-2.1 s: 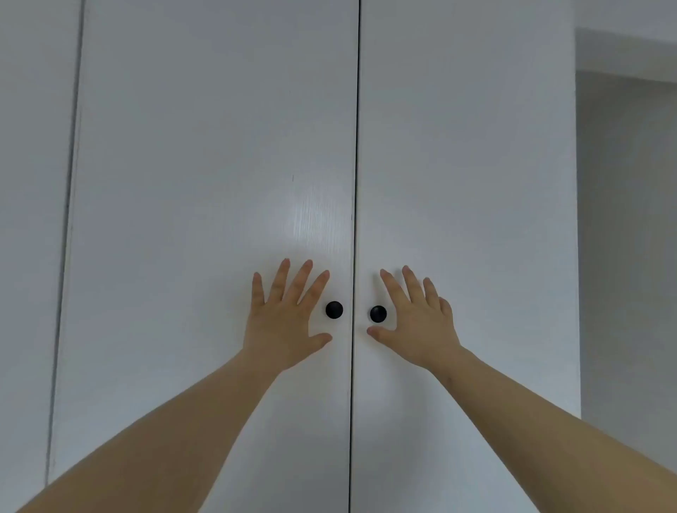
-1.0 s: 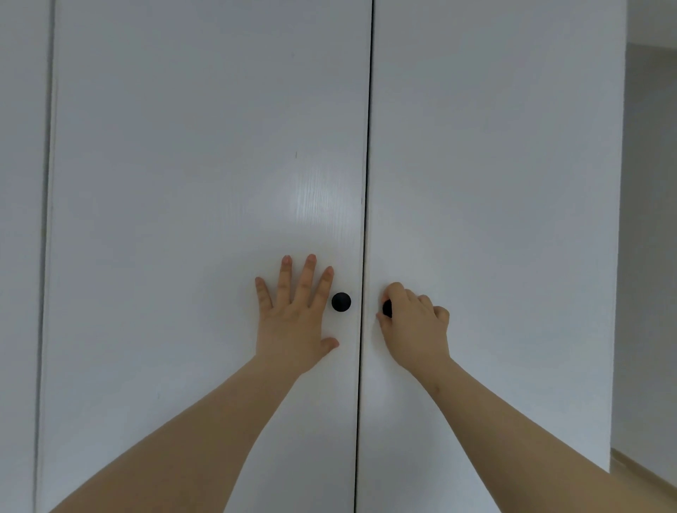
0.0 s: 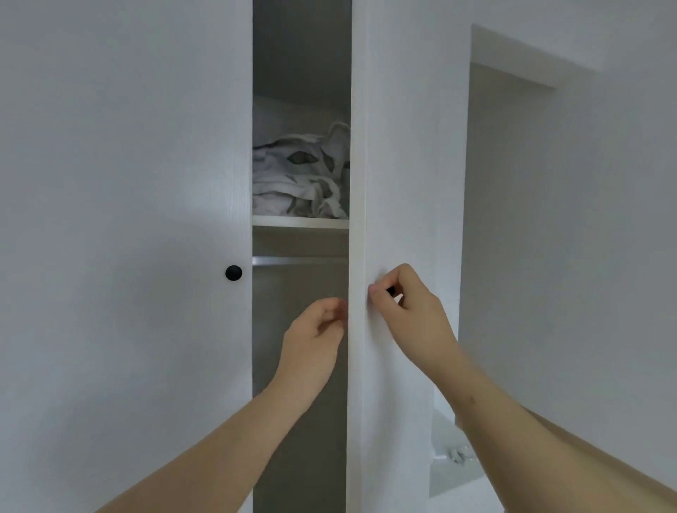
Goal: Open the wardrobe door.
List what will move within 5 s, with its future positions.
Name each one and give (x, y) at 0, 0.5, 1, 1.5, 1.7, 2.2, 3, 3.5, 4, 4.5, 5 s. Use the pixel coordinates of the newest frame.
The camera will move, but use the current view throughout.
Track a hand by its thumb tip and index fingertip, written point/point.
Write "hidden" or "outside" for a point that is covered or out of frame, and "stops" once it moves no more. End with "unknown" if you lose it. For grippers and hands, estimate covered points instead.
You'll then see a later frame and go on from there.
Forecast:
white wardrobe door with black knob: (407, 254) (484, 281) (544, 293) (551, 296) (554, 290) stops
white wardrobe door with black knob: (125, 254) (125, 254) (125, 254) (125, 254) (125, 254) (125, 254) (111, 258) (89, 273) outside outside hidden
left hand: (341, 321)/(360, 303) (480, 335)/(495, 312) (620, 370)/(597, 317) (544, 351)/(547, 324) (491, 336)/(497, 313) (332, 295)/(341, 280) (230, 269)/(236, 268) (214, 277)/(225, 275) (44, 310)/(51, 303) outside unknown
right hand: (373, 282)/(378, 293) (528, 293)/(525, 302) (674, 336)/(632, 318) (666, 351)/outside (612, 317)/(602, 294) (385, 325)/(378, 318) (307, 338)/(298, 343) (267, 316)/(258, 300) (139, 316)/(77, 321) outside unknown

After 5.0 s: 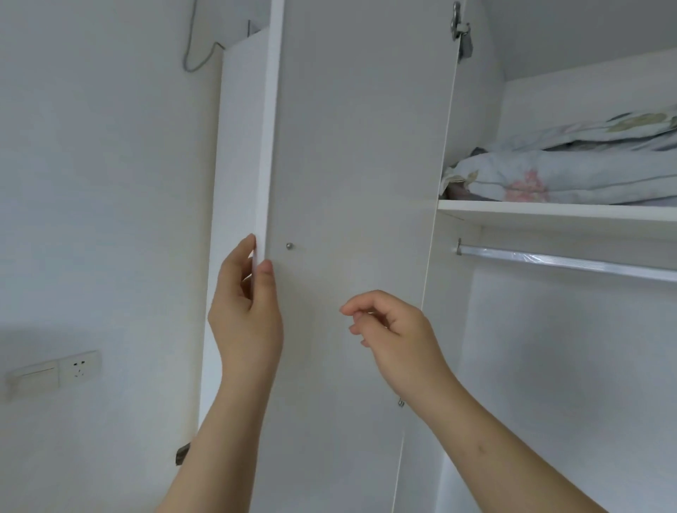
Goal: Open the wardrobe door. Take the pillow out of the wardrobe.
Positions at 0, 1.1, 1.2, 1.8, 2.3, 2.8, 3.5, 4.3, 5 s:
white wardrobe door with black knob: (347, 254) (467, 73) stops
pale floral pillow: (603, 129) (603, 129) (603, 129) (603, 129) (603, 129) (603, 129) outside outside outside
left hand: (260, 260)/(250, 232) (559, 246)/(572, 231) (589, 239)/(602, 225) (647, 181)/(656, 169) outside outside (667, 143)/(658, 109) (655, 145)/(635, 103) (641, 108)/(629, 116)
right hand: (356, 309)/(337, 314) (602, 278)/(585, 270) (641, 265)/(623, 256) outside outside outside outside outside outside

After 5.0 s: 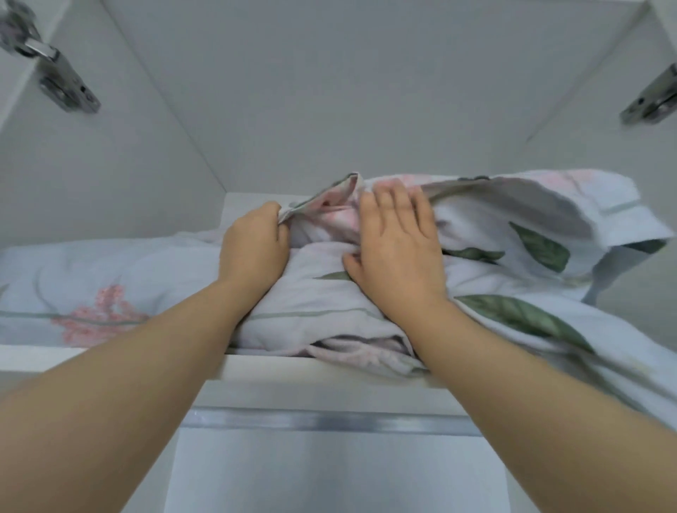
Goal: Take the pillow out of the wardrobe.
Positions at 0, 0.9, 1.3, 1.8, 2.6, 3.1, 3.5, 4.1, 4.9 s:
pale floral pillow: (391, 201) (377, 244) (378, 239) (377, 184) (379, 162) (380, 145) (367, 146) (342, 82) hidden
left hand: (277, 214)/(272, 222) (327, 239)/(312, 247) (304, 217)/(285, 242) (289, 244)/(266, 279) (296, 255)/(271, 263) (294, 185)/(270, 87) (240, 109)/(264, 100) outside unknown
right hand: (360, 248)/(373, 205) (372, 296)/(402, 289) (369, 284)/(406, 289) (387, 236)/(389, 158) (362, 172)/(381, 213) (399, 164)/(416, 215) (344, 235)/(404, 153) (462, 151)/(463, 133) unknown

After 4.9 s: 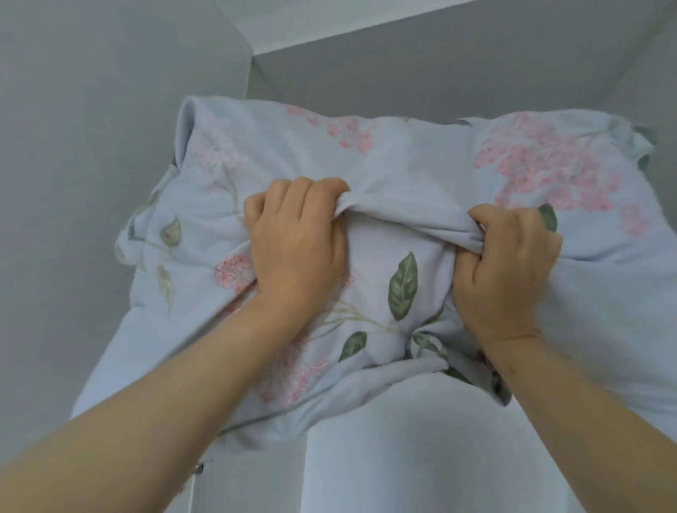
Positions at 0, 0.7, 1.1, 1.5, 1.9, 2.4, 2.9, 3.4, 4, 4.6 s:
pale floral pillow: (391, 259) outside outside outside hidden hidden hidden hidden hidden hidden
left hand: (326, 207)/(335, 190) (253, 460)/(262, 437) outside outside outside unknown
right hand: (477, 234)/(474, 211) (389, 460)/(384, 437) outside outside outside unknown

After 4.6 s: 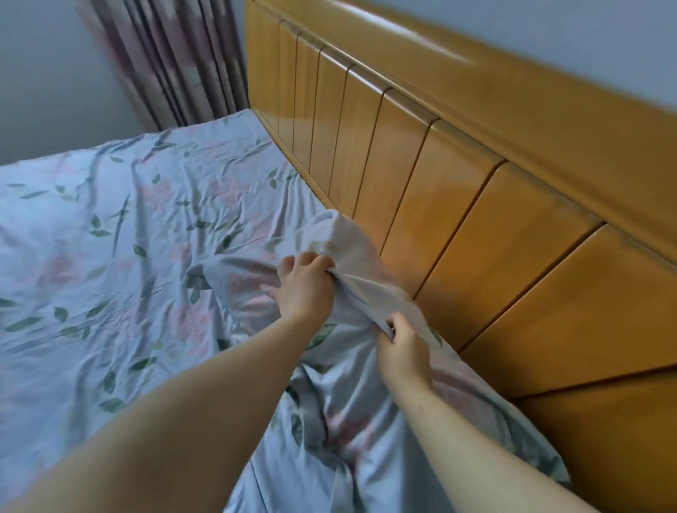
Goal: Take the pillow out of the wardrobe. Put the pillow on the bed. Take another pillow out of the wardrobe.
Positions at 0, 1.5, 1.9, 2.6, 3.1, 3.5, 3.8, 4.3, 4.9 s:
pale floral pillow: (349, 365) (320, 299) (324, 324) (275, 377) (275, 377) (275, 377) (275, 377) hidden hidden
left hand: (317, 268)/(334, 266) (304, 328)/(274, 329) (322, 375)/(307, 375) (382, 390)/(389, 391) unknown
right hand: (379, 324)/(379, 340) (390, 306)/(390, 312) (400, 359)/(398, 355) (442, 430)/(431, 426) unknown

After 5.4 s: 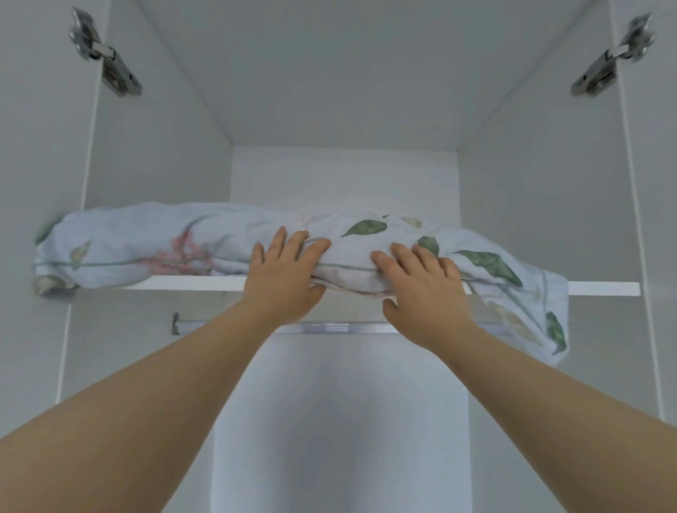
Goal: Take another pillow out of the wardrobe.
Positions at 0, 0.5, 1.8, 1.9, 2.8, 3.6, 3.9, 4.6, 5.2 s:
pale floral pillow: (317, 245) (340, 246) (304, 261) (304, 269) (303, 287) (154, 424) outside hidden hidden
left hand: (323, 280)/(325, 235) (309, 261)/(314, 263) (300, 220)/(292, 243) (303, 223)/(289, 256) (237, 215)/(174, 194) (232, 254)/(177, 289) (314, 389)/(252, 425) outside unknown
right hand: (386, 293)/(375, 247) (391, 268)/(389, 272) (341, 222)/(355, 240) (343, 220)/(359, 242) (276, 260)/(301, 197) (286, 368)/(321, 385) outside unknown

